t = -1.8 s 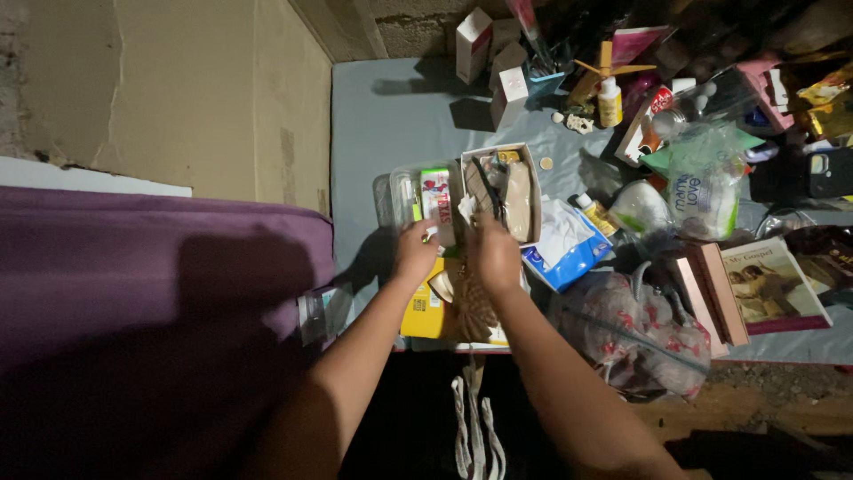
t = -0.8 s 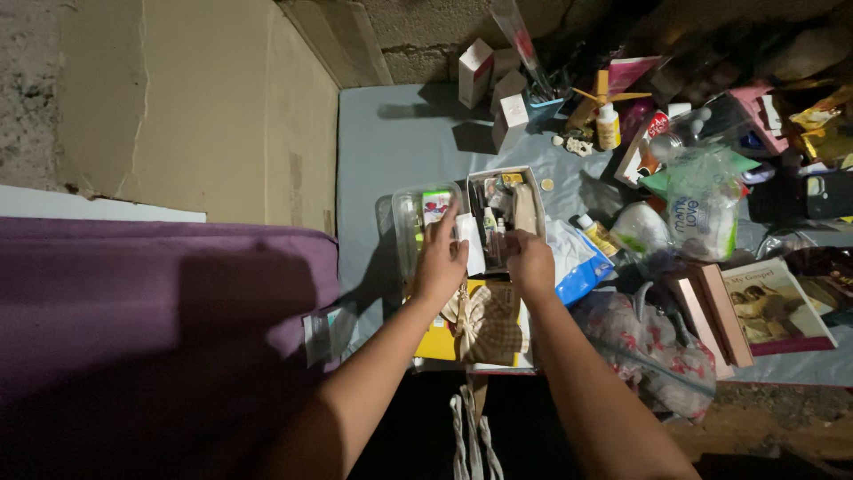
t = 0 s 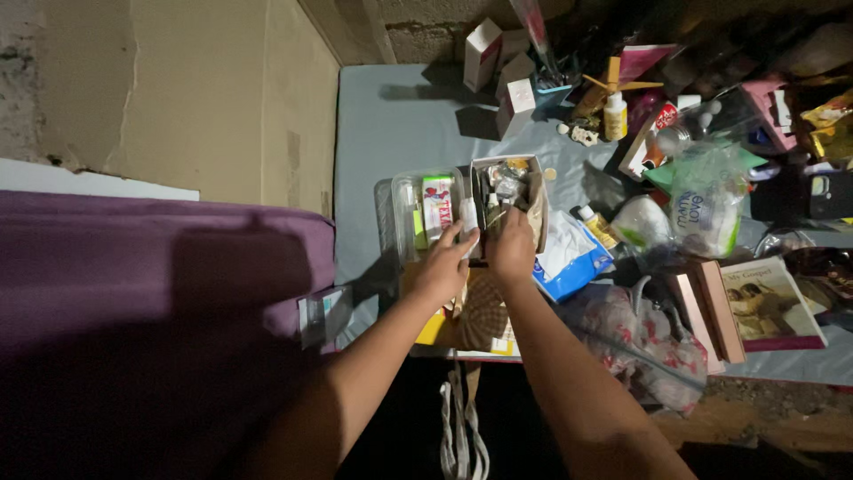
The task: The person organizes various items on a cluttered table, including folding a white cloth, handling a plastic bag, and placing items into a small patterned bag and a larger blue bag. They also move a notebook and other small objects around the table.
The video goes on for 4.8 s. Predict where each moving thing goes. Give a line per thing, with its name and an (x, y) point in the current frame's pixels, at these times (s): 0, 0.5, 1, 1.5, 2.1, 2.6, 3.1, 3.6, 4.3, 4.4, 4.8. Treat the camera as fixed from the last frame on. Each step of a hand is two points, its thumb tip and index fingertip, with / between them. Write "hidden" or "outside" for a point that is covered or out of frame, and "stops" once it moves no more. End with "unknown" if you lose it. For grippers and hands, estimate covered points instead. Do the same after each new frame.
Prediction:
green and white Texas packet: (437, 213) (437, 213) (437, 213) (437, 213) (436, 215) (441, 214) (453, 216) (508, 201) (503, 220) stops
small white rectangular packet: (469, 225) (469, 224) (470, 239) (456, 252) stops
cream and green tube: (494, 215) (507, 209) (528, 203) (522, 209) (528, 219) stops
left hand: (464, 262)/(478, 230) (465, 262)/(476, 230) (468, 261)/(475, 233) (410, 236)/(407, 218) (446, 228)/(417, 218) (439, 223)/(424, 214) (449, 204)/(432, 192) (495, 198)/(482, 178) (485, 219)/(484, 198) (485, 219)/(482, 201) (477, 215)/(477, 193)
right hand: (491, 230)/(508, 205) (488, 227)/(501, 214) (532, 226)/(548, 204) (522, 243)/(532, 226) (529, 290)/(534, 276) (539, 299)/(544, 291) (544, 294)/(547, 287) (550, 299)/(552, 292) (507, 284)/(501, 262) (504, 281)/(498, 258) (492, 266)/(495, 256)

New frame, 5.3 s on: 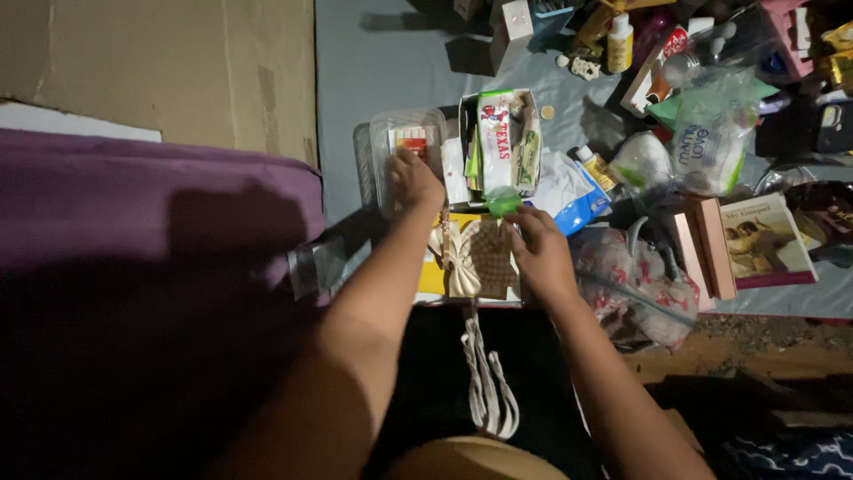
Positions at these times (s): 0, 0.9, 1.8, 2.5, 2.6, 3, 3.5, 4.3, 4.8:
red and clear pack of sticks: (411, 155) (479, 130) (503, 145) stops
white paper card with gold bracelet: hidden (406, 150) (406, 150) (406, 150) (406, 150) (406, 150) (418, 135) (417, 136) (380, 138)
left hand: (417, 163)/(395, 143) (469, 130)/(459, 130) (414, 166)/(410, 166) (418, 186)/(404, 171) (421, 183)/(405, 169) (417, 160)/(400, 156) (412, 133)/(402, 119) (428, 143)/(419, 135) (386, 137)/(356, 90)
right hand: (512, 230)/(511, 218) (538, 211)/(534, 204) (543, 228)/(541, 220) (533, 241)/(530, 233) (531, 242)/(529, 234) (535, 246)/(530, 238) (536, 245)/(535, 236) (528, 237)/(525, 229) (462, 180)/(477, 139)

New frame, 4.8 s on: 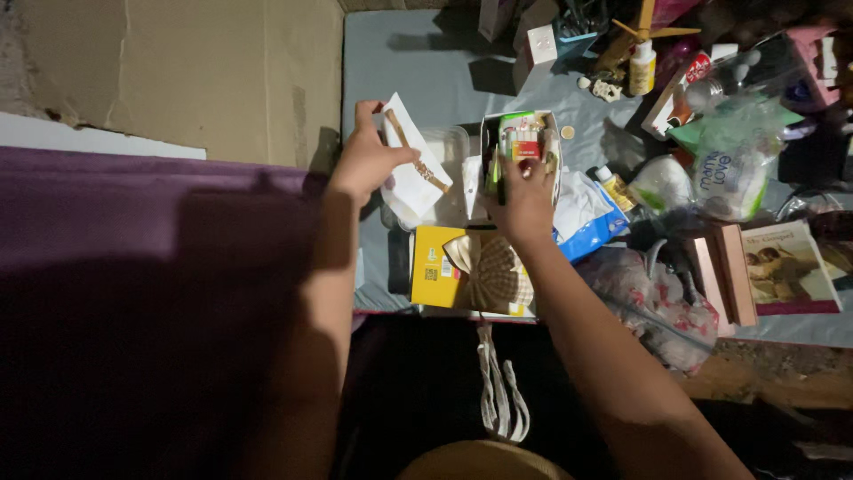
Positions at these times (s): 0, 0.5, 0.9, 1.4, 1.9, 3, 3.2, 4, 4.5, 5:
clear plastic container: (433, 175) (433, 175) (433, 175) (433, 175) (433, 175) (433, 175) (433, 175) (433, 175) (434, 176) (405, 162)
green and white Texas packet: (520, 160) (537, 148) (550, 150) (546, 151) (580, 151) (554, 155) (558, 152) (534, 152) (533, 171) (525, 168)
red and clear pack of sticks: (525, 160) (543, 148) (555, 148) (547, 150) hidden (556, 154) (560, 154) (530, 154) (532, 171) (525, 166)
white paper card with gold bracelet: (413, 161) (439, 187) (472, 169) (444, 188) (510, 162) (517, 139) (521, 137) (505, 143) (505, 143) (492, 156)
left hand: (413, 156)/(384, 109) (434, 184)/(431, 141) (474, 167)/(458, 115) (437, 182)/(430, 139) (517, 157)/(503, 117) (524, 172)/(526, 109) (522, 169)/(515, 111) (498, 148)/(478, 128) (410, 195)/(401, 187) (386, 195)/(384, 192)
right hand: (485, 199)/(502, 159) (505, 199)/(517, 164) (522, 186)/(522, 168) (505, 195)/(519, 162) (559, 197)/(584, 158) (520, 204)/(560, 151) (524, 202)/(564, 161) (516, 187)/(530, 162) (559, 234)/(569, 219) (471, 211)/(558, 164)

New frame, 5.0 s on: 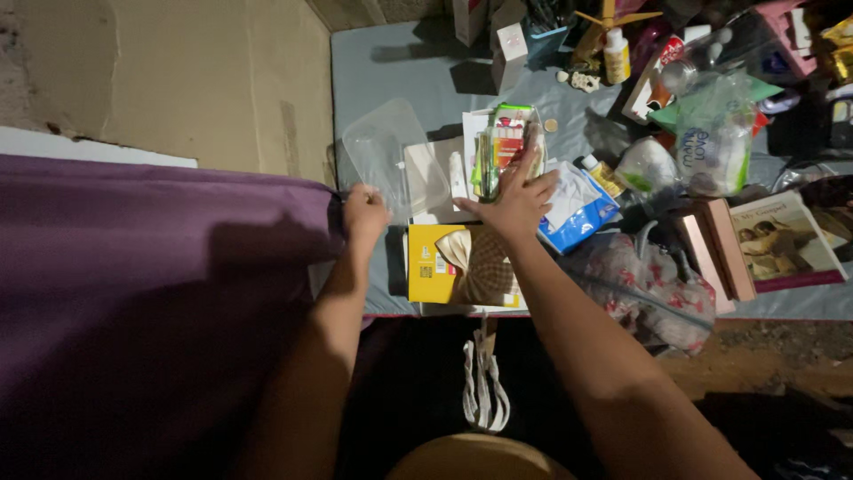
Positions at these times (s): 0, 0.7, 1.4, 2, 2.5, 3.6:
clear plastic container: (396, 161) (438, 159) (479, 167) (395, 156) (388, 154) (820, 141)
small open white cardboard box: (508, 159) (517, 145) (448, 147) (496, 144) (509, 149) (574, 151)
green and white Texas packet: (509, 156) (521, 135) (449, 142) (502, 139) (509, 143) (585, 151)
red and clear pack of sticks: (509, 155) (530, 134) (454, 144) (509, 139) (515, 144) (589, 153)
white paper card with gold bracelet: (475, 147) (487, 141) (414, 144) (465, 144) (474, 148) (549, 157)
left hand: (380, 195)/(378, 192) (411, 184)/(405, 179) (431, 186)/(436, 189) (379, 194)/(374, 192) (375, 195)/(368, 192) (737, 157)/(723, 152)
right hand: (460, 203)/(541, 150) (494, 184)/(565, 126) (442, 200)/(487, 127) (485, 198)/(542, 136) (481, 204)/(536, 132) outside

